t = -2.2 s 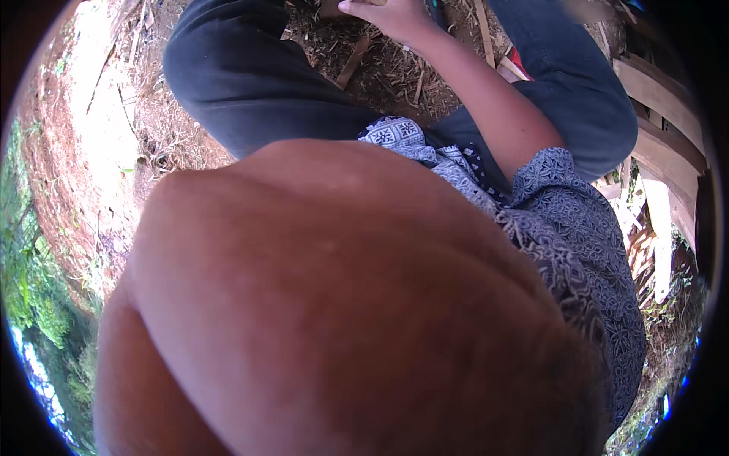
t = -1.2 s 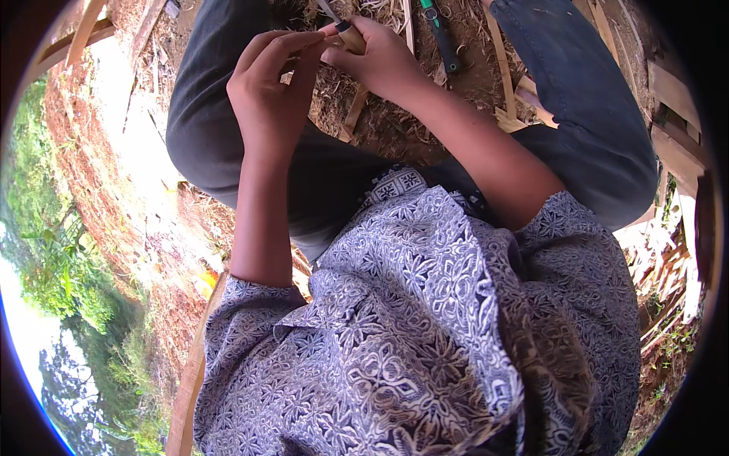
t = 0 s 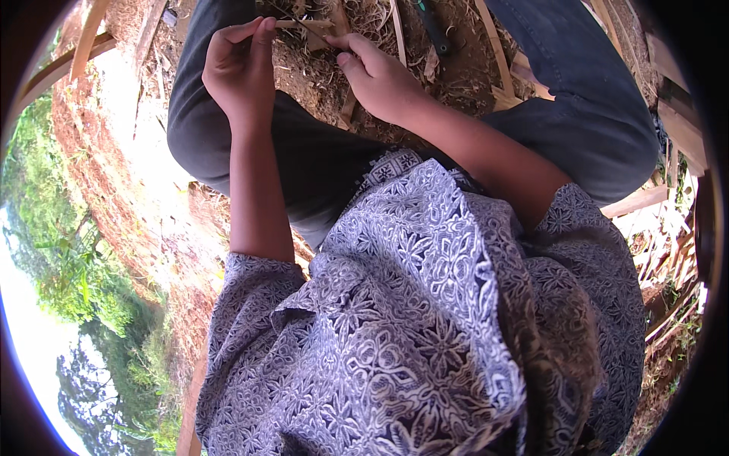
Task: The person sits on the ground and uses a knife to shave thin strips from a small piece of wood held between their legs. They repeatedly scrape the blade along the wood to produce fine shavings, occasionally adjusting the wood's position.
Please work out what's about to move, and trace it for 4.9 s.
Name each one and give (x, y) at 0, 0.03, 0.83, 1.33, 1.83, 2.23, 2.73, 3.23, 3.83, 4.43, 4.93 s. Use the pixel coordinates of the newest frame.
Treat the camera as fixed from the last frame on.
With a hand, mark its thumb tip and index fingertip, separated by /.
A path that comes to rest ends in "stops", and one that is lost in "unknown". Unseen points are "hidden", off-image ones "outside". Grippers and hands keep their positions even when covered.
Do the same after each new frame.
curved knife with wooden handle: (323, 40) (322, 41) (317, 42) (330, 32) (322, 35) (313, 36) (306, 33) (327, 35) (356, 46) (343, 41) (343, 39)
left hand: (274, 22)/(265, 21) (273, 23)/(264, 23) (280, 23)/(272, 23) (285, 24)/(276, 21) (278, 27)/(274, 23) (281, 26)/(277, 22) (276, 25)/(270, 23) (285, 26)/(280, 23) (284, 23)/(278, 23) (285, 25)/(276, 22) (289, 26)/(282, 22)
right hand: (340, 56)/(332, 43) (335, 56)/(326, 42) (330, 57)/(325, 35) (340, 47)/(329, 27) (329, 40)/(327, 28) (329, 42)/(326, 24) (329, 39)/(324, 27) (338, 43)/(337, 33) (355, 59)/(357, 48) (344, 53)/(340, 40) (348, 55)/(344, 41)

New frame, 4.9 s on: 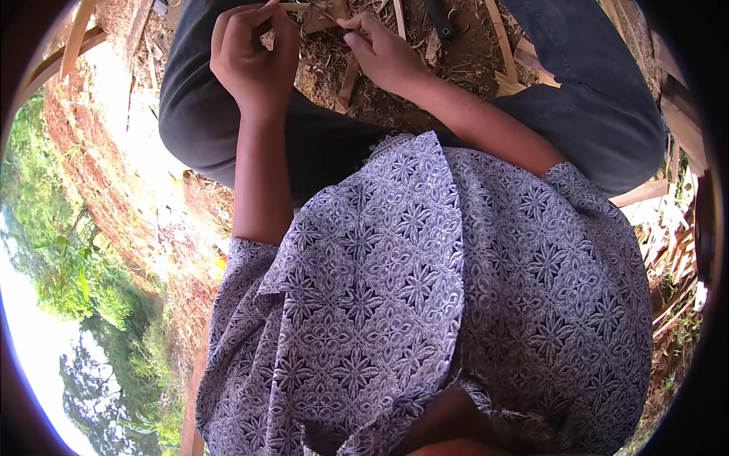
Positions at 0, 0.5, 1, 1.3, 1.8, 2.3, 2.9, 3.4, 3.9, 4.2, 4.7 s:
curved knife with wooden handle: (337, 23) (325, 16) (347, 18) (360, 13) (356, 7) (348, 1) outside (362, 2) (366, 3) (367, 5) (361, 12)
small thin wooden stick: (296, 7) (292, 10) (284, 18) hidden hidden hidden hidden outside (311, 27) (334, 24) (342, 28)
left hand: (279, 10)/(272, 7) (284, 10)/(276, 9) (267, 12)/(263, 16) (269, 7)/(264, 9) (258, 2)/(256, 5) (255, 2)/(250, 6) (267, 0)/(262, 1) outside (304, 43)/(298, 40) (355, 56)/(349, 52) (370, 57)/(361, 55)
right hand: (343, 39)/(339, 25) (345, 35)/(342, 24) (352, 27)/(352, 13) (370, 21)/(371, 12) (365, 14)/(367, 6) (358, 12)/(362, 5) (352, 12)/outside (376, 14)/(374, 3) (382, 9)/outside (374, 2)/(376, 0) (373, 8)/(390, 1)

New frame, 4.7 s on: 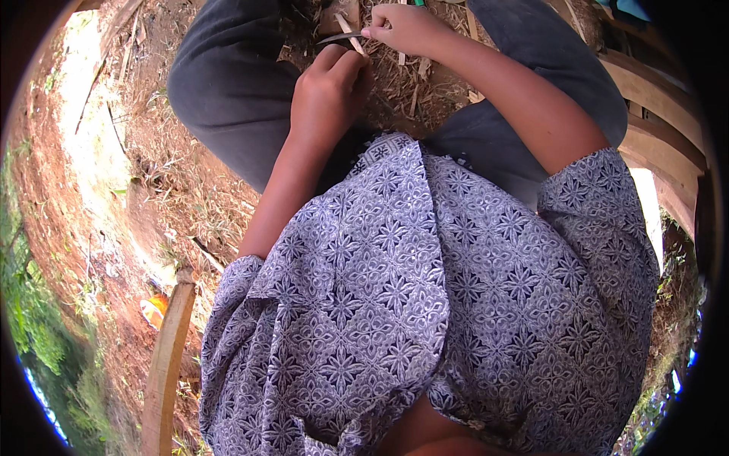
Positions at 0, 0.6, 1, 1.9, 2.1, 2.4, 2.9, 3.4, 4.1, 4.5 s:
curved knife with wooden handle: (355, 34) (350, 26) (360, 36) (360, 40) (357, 21) (344, 19) outside (270, 4) (331, 13) (325, 13)
small thin wooden stick: (353, 38) (347, 30) (349, 28) (353, 35) (346, 14) (323, 7) outside outside outside outside
left hand: (370, 69)/(364, 65) (371, 69)/(374, 54) (375, 66)/(385, 56) (376, 81)/(388, 67) (359, 48)/(372, 30) (312, 11)/outside outside outside outside outside
right hand: (368, 32)/(382, 29) (357, 25)/(381, 20) (371, 37)/(392, 31) (366, 38)/(384, 33) (356, 27)/(371, 27) (351, 44)/(347, 23) (323, 12)/outside (286, 17)/(280, 8) (343, 32)/(339, 18) (336, 30)/(333, 13)

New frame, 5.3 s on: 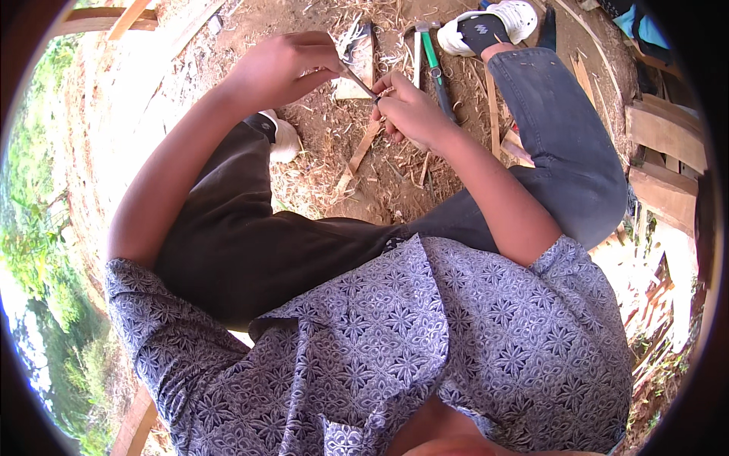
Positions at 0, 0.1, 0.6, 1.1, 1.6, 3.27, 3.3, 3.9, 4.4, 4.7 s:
curved knife with wooden handle: (368, 91) (366, 82) (353, 93) (355, 92) (352, 76) (350, 85) (347, 79) (354, 82) stops
small thin wooden stick: (346, 74) (352, 80) (349, 83) (358, 86) (350, 74) (324, 58) (323, 58) (336, 65) (328, 68) (326, 69)
left hand: (330, 75)/(332, 68) (329, 82)/(332, 75) (320, 91)/(332, 85) (324, 100)/(338, 89) (327, 77)/(333, 69) (307, 49)/(305, 45) (308, 50)/(306, 47) (325, 61)/(324, 54) (317, 62)/(315, 55) (315, 61)/(313, 55)
right hand: (377, 101)/(375, 92) (374, 92)/(373, 87) (360, 101)/(363, 100) (359, 100)/(364, 101) (356, 87)/(360, 89) (359, 109)/(354, 82) (359, 110)/(353, 80) (365, 117)/(362, 82) (368, 118)/(362, 85) (373, 101)/(365, 90)

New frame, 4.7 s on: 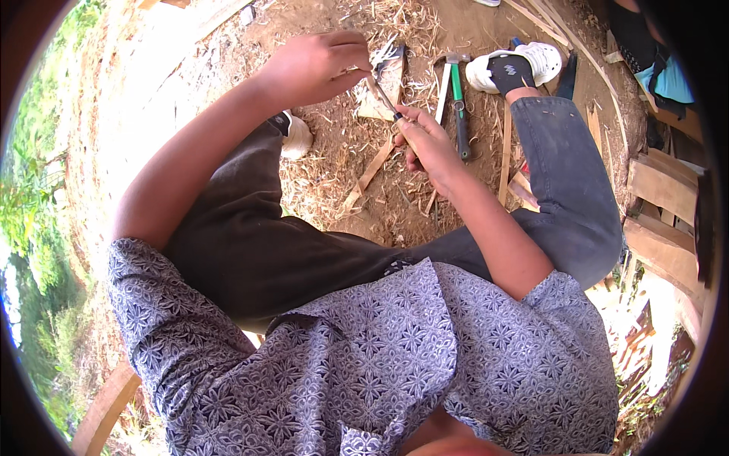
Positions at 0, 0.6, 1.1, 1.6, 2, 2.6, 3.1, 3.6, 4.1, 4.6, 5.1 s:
curved knife with wooden handle: (391, 107) (394, 108) (432, 82) (412, 81) (415, 82) (407, 87) (400, 108) (399, 112) (401, 114) (397, 112) (390, 103)
small thin wooden stick: (371, 84) (383, 92) (395, 113) (403, 100) (404, 96) (385, 84) (396, 93) (401, 100) (402, 98) (406, 98) (400, 91)
left hand: (363, 74)/(362, 67) (366, 87)/(370, 81) (385, 108)/(390, 100) (381, 119)/(390, 117) (379, 113)/(386, 107) (362, 73)/(363, 67) (374, 90)/(381, 87) (373, 106)/(384, 100) (374, 96)/(383, 93) (382, 97)/(385, 94) (379, 89)/(384, 84)
right hand: (404, 124)/(396, 112) (405, 121)/(399, 115) (402, 104)/(403, 110) (397, 110)/(393, 122) (399, 106)/(393, 120) (409, 108)/(412, 96) (405, 120)/(403, 116) (403, 126)/(400, 121) (402, 125)/(400, 121) (405, 126)/(406, 125) (401, 123)/(401, 117)

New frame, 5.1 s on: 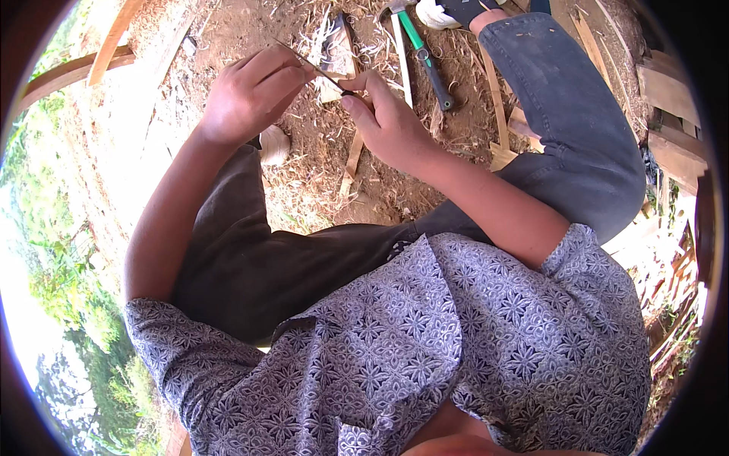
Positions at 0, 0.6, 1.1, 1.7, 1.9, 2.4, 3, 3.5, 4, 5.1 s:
curved knife with wooden handle: (336, 84) (354, 89) (360, 92) (360, 93) (352, 87) (348, 86) (370, 99) (366, 99) (355, 91) (354, 71)
small thin wooden stick: (327, 74) (330, 73) (332, 79) (336, 83) (325, 75) (327, 81) (332, 83) (332, 81) (329, 83) (293, 95)
left hand: (305, 81)/(306, 76) (308, 70)/(308, 68) (310, 80)/(309, 77) (315, 80)/(314, 75) (303, 75)/(302, 68) (306, 81)/(307, 74) (315, 95)/(309, 91) (314, 85)/(303, 83) (313, 88)/(304, 88) (277, 104)/(268, 99)
right hand: (354, 101)/(356, 93) (361, 108)/(365, 100) (360, 104)/(362, 96) (369, 99)/(372, 94) (358, 99)/(359, 95) (357, 98)/(361, 94) (371, 109)/(375, 104) (367, 107)/(369, 102) (360, 100)/(366, 98) (389, 70)/(368, 66)

